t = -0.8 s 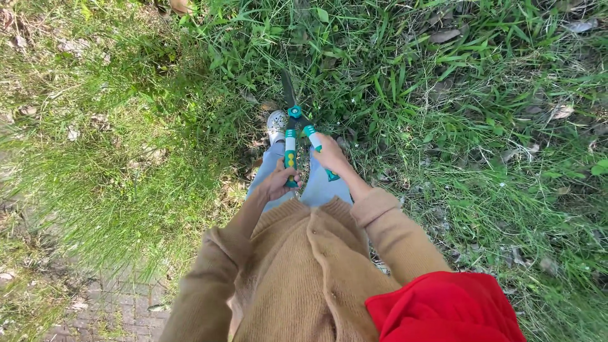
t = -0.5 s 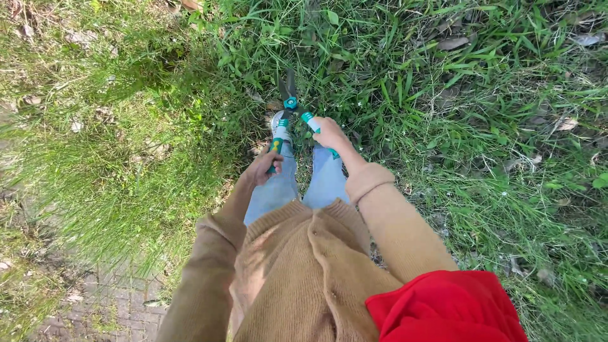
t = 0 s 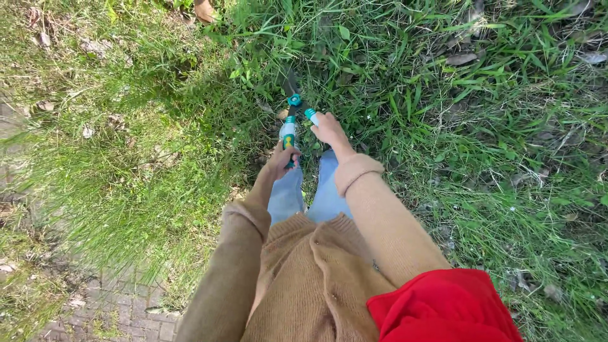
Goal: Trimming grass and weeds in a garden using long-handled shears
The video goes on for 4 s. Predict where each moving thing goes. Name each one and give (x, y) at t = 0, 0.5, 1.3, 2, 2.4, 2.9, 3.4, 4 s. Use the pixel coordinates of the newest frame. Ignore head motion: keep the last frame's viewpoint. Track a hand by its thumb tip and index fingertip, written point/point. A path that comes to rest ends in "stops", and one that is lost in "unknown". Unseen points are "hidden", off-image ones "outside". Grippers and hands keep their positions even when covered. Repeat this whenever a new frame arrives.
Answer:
hedge shears with teal and white handles: (295, 102) (297, 99) (302, 108) (310, 110) (310, 108) (311, 95) stops
left hand: (300, 151)/(293, 143) (309, 150)/(300, 144) (319, 162)/(306, 154) (305, 161)/(299, 148) (290, 158)/(287, 146) (311, 143)/(305, 134) (306, 146)/(300, 137) (302, 147)/(298, 136)
right hand: (310, 128)/(316, 115) (281, 138)/(323, 113) (288, 138)/(322, 131) (321, 144)/(326, 128) (328, 140)/(331, 123) (293, 119)/(329, 117) (314, 128)/(326, 117) (323, 127)/(329, 114)

